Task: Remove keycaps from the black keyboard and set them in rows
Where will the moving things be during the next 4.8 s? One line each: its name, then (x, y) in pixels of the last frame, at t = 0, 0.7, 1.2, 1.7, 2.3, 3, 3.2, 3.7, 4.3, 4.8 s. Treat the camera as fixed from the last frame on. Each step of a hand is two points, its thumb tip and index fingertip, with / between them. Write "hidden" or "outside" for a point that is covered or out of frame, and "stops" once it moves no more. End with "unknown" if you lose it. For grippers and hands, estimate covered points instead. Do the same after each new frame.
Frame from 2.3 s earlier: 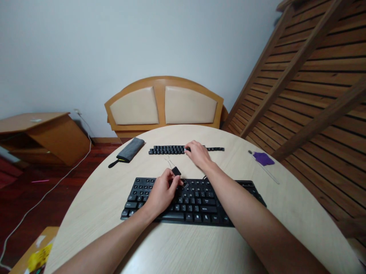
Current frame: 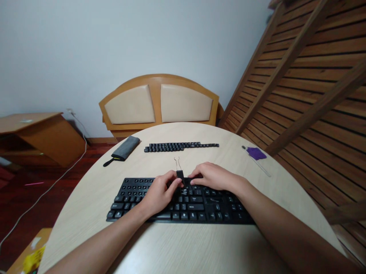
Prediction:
black wire keycap puller: (180, 174) (183, 182) (184, 181) (183, 181) (182, 177) (176, 168) (174, 168) stops
black keycap: hidden hidden hidden hidden hidden (181, 182) (182, 181) (182, 179) (178, 180) (186, 162)
left hand: (181, 179)/(182, 186) (184, 187)/(180, 193) (184, 185)/(182, 192) (183, 186)/(179, 192) (182, 182)/(179, 188) (178, 174)/(177, 179) (177, 173)/(175, 178) stops
right hand: (191, 183)/(188, 182) (192, 186)/(188, 187) (189, 194)/(187, 189) (189, 193)/(188, 190) (185, 194)/(188, 190) (185, 188)/(183, 184) (185, 186)/(183, 182) (183, 185)/(181, 177) (182, 186)/(178, 182) (187, 165)/(184, 161)

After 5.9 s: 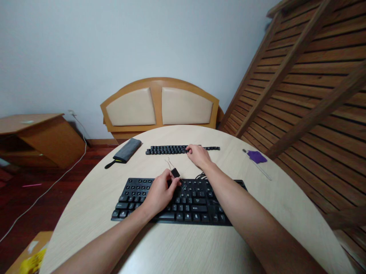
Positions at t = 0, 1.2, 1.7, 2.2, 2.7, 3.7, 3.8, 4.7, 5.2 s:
black wire keycap puller: (175, 173) (175, 173) (175, 172) (178, 177) (182, 178) (185, 182) (185, 184) (180, 177) (174, 171)
left hand: (179, 177)/(176, 182) (179, 177)/(176, 182) (178, 177)/(175, 181) (180, 183)/(176, 186) (183, 184)/(180, 188) (186, 187)/(184, 193) (185, 188)/(184, 193) (183, 181)/(178, 186) (178, 175)/(175, 181)
right hand: (189, 153)/(186, 150) (192, 160)/(190, 160) (201, 181)/(201, 181) (201, 182)/(198, 183) (195, 181)/(192, 182) (193, 194)/(190, 192) (193, 195)/(191, 192) (188, 194)/(189, 193) (185, 189)/(181, 179)

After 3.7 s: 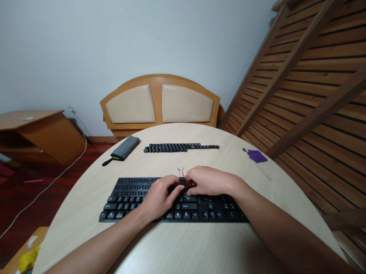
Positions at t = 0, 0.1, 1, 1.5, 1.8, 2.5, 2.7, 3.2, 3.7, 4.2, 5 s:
black wire keycap puller: (182, 181) (182, 182) (177, 175) (171, 170) (169, 168) (172, 171) (172, 171) (173, 172) (173, 172) (173, 171) (178, 175)
black keycap: hidden hidden hidden (180, 182) (179, 181) (193, 151) (190, 140) (191, 148) stops
left hand: (183, 186)/(180, 191) (182, 187)/(181, 192) (180, 180)/(175, 185) (175, 173)/(172, 179) (174, 172)/(171, 178) (177, 175)/(173, 182) (177, 175)/(173, 182) (177, 175)/(173, 182) (178, 175)/(174, 182) (178, 175)/(174, 182) (181, 180)/(179, 185)
right hand: (190, 193)/(187, 191) (189, 194)/(187, 191) (184, 193)/(186, 192) (182, 188)/(178, 177) (182, 187)/(176, 181) (195, 153)/(194, 150) (191, 142)/(191, 139) (193, 151)/(191, 148) (192, 151)/(189, 149) (191, 151)/(189, 149) (193, 155)/(190, 151)

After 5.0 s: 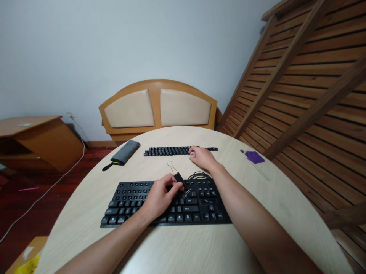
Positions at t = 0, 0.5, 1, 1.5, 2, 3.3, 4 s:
black wire keycap puller: (178, 177) (179, 178) (175, 177) (176, 179) (171, 180) (174, 182) (169, 178)
left hand: (182, 183)/(180, 188) (182, 183)/(181, 189) (178, 182)/(175, 188) (178, 184)/(174, 189) (176, 185)/(174, 181) (181, 187)/(180, 187) (177, 181)/(179, 185)
right hand: (192, 157)/(190, 153) (195, 174)/(192, 172) (193, 182)/(191, 181) (192, 187)/(190, 185) (190, 195)/(188, 193) (185, 198)/(183, 193) (185, 193)/(183, 191)

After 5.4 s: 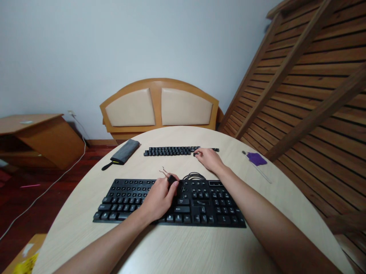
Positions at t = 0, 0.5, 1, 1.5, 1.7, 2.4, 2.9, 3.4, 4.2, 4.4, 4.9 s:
black wire keycap puller: (172, 180) (171, 179) (172, 180) (172, 178) (171, 179) (165, 175) (169, 178) stops
black keyboard: (170, 202) (170, 202) (170, 202) (170, 202) (170, 202) (167, 199) (160, 200) stops
left hand: (177, 181)/(179, 184) (177, 181)/(179, 184) (176, 181)/(179, 183) (177, 181)/(178, 184) (177, 181)/(179, 184) (170, 177)/(170, 184) (175, 181)/(176, 184) stops
right hand: (197, 155)/(195, 154) (196, 154)/(193, 151) (196, 154)/(193, 151) (195, 156)/(192, 152) (195, 155)/(193, 150) (197, 182)/(195, 180) (190, 182)/(187, 181) (191, 180)/(185, 182) (184, 178)/(184, 180) (184, 178)/(184, 180) (188, 169)/(192, 172)

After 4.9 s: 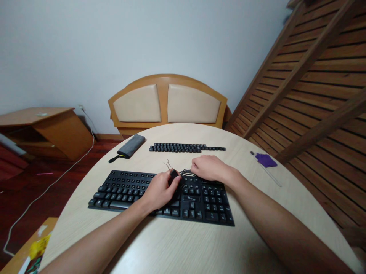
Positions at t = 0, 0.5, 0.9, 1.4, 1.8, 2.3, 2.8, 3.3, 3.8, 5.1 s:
black wire keycap puller: (174, 174) (175, 175) (180, 177) (183, 184) (181, 178) (175, 170) (173, 167) (173, 169) stops
black keycap: hidden hidden hidden hidden hidden (184, 182) (181, 180) (190, 164) (206, 152) (204, 150)
left hand: (180, 177)/(181, 181) (182, 178)/(184, 183) (185, 182)/(188, 187) (185, 191)/(186, 190) (184, 181)/(186, 186) (180, 173)/(178, 181) (177, 170)/(174, 178) (178, 171)/(174, 179) stops
right hand: (193, 166)/(197, 170) (192, 187)/(190, 183) (190, 196)/(188, 188) (188, 195)/(189, 190) (186, 196)/(188, 188) (187, 187)/(185, 184) (184, 185)/(180, 180) (191, 166)/(189, 165) (207, 154)/(205, 151) (206, 153)/(203, 148)

